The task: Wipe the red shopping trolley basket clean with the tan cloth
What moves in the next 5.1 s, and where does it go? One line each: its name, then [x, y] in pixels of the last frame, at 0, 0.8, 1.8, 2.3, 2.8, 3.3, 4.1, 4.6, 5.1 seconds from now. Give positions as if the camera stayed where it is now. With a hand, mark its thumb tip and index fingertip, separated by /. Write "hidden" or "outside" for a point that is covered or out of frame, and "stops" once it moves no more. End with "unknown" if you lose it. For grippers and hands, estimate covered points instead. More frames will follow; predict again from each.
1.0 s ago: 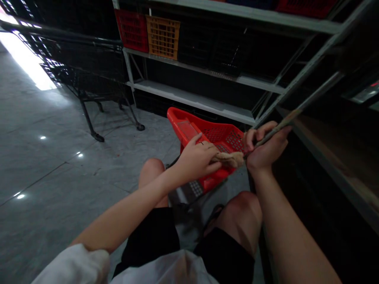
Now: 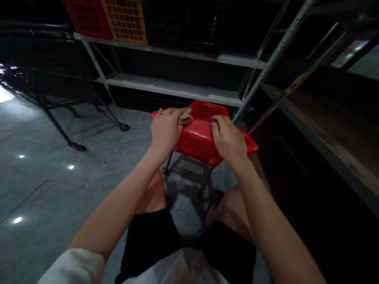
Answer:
red shopping trolley: [200, 136] [212, 127] [222, 129] [216, 129] [208, 131] [204, 132] [198, 126] [202, 122] [212, 127]
tan cloth: [186, 117] [213, 129] [228, 147] [219, 134] [213, 126] [199, 127] [223, 125] [214, 128] [222, 125]
left hand: [183, 122]/[191, 111] [205, 131]/[210, 123] [216, 149]/[233, 143] unknown
right hand: [216, 125]/[210, 122] [235, 123]/[230, 126] [243, 129]/[239, 136] [246, 122]/[242, 128] [238, 128]/[243, 134] [244, 128]/[249, 130] [231, 120]/[234, 125] [232, 124]/[234, 132] [237, 132]/[236, 140]

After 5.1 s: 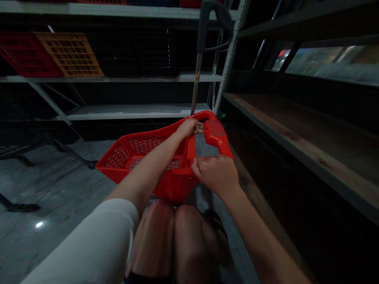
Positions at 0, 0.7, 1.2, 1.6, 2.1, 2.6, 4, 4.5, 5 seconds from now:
red shopping trolley: [169, 158] [166, 161] [166, 159] [163, 161] [170, 151] [167, 143] [166, 150] [166, 148] [170, 146]
tan cloth: [184, 150] [195, 142] [198, 136] [184, 162] [150, 143] [174, 152] [165, 174] [157, 164] [150, 152]
right hand: [197, 159]/[201, 166] [205, 151]/[208, 158] [197, 155]/[205, 156] [199, 152]/[207, 155] [187, 145]/[197, 147] [179, 144]/[191, 147] [180, 147]/[195, 149] [185, 148]/[197, 151] [186, 148]/[199, 155]

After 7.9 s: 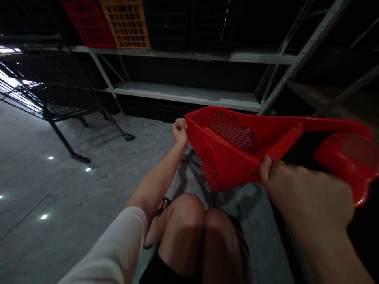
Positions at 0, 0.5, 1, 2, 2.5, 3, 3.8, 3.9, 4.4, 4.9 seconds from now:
red shopping trolley: [243, 146] [244, 143] [248, 147] [247, 151] [245, 154] [239, 146] [241, 157] [242, 158] [240, 164] [238, 154]
tan cloth: [181, 124] [231, 157] [216, 138] [224, 146] [231, 183] [225, 204] [207, 165] [205, 161] [196, 183] [244, 172]
left hand: [187, 128]/[184, 124] [225, 162]/[231, 154] [219, 144]/[219, 136] [221, 162]/[225, 155] [229, 182]/[235, 184] [227, 186]/[226, 185] unknown
right hand: [270, 164]/[281, 181] [275, 168]/[278, 178] [269, 163]/[277, 177] [276, 167]/[280, 178] [289, 165]/[293, 172] [268, 151]/[269, 157] [293, 176]/[303, 184] [295, 179]/[302, 188] [301, 190]/[310, 204] [316, 170]/[319, 172]

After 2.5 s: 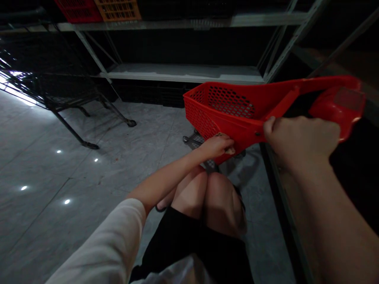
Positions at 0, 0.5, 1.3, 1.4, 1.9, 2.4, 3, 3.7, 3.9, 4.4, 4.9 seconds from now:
red shopping trolley: [240, 117] [234, 111] [236, 120] [237, 120] [235, 126] [234, 121] [231, 125] [226, 125] [230, 123] [234, 111] [242, 116]
tan cloth: [229, 148] [223, 168] [207, 137] [205, 134] [198, 153] [237, 131] [181, 137] [265, 129] [253, 137] [203, 137] [243, 174]
left hand: [226, 147]/[232, 149] [225, 153]/[224, 152] unknown
right hand: [276, 118]/[280, 128] [258, 109]/[261, 118] [278, 127]/[288, 135] [279, 128]/[286, 138] [283, 137]/[291, 150] [301, 123]/[304, 127] [313, 113]/[319, 119] [317, 115]/[317, 122] [324, 114]/[323, 121] [239, 122]/[240, 124] [252, 134]/[253, 138]

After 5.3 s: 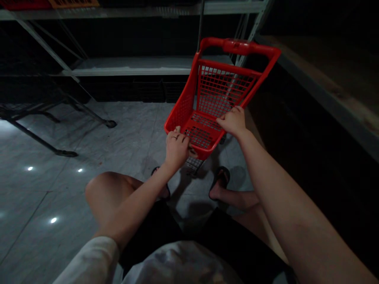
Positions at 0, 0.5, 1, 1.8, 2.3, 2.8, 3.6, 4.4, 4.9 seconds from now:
red shopping trolley: [213, 103] [218, 108] [215, 105] [213, 104] [218, 109] [218, 112] [225, 111] [228, 110] [229, 111]
tan cloth: [186, 144] [181, 152] [217, 158] [175, 132] [229, 163] [199, 151] [190, 106] [186, 114] [195, 64]
left hand: [187, 143]/[190, 143] [184, 151]/[194, 144] [215, 154]/[232, 148] [171, 131]/[174, 132] [227, 167]/[231, 156] [201, 156]/[198, 145] [187, 101]/[195, 98] [188, 125]/[198, 122] [198, 78]/[202, 81]
right hand: [218, 117]/[219, 121] [229, 116]/[230, 121] [220, 117]/[221, 122] [215, 116]/[217, 122] [238, 120]/[239, 115] [233, 133]/[233, 128] [201, 153]/[202, 160] [199, 153]/[194, 153] unknown

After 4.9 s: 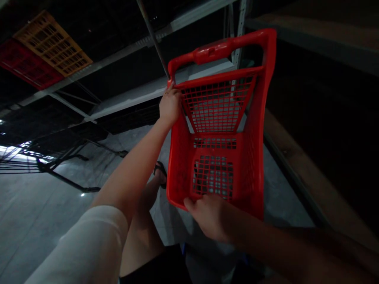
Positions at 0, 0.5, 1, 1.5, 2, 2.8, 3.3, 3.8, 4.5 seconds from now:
red shopping trolley: [221, 135] [220, 137] [220, 140] [216, 145] [211, 143] [216, 155] [209, 156] [198, 152] [187, 152]
tan cloth: [172, 87] hidden hidden hidden hidden hidden [213, 212] [251, 221] [250, 213]
left hand: [180, 100]/[186, 100] [190, 178]/[193, 177] [183, 137]/[182, 139] [183, 187]/[182, 191] [181, 133]/[178, 134] [190, 201]/[188, 197] [224, 236]/[218, 200] [201, 200]/[195, 194] [188, 188]/[186, 190]

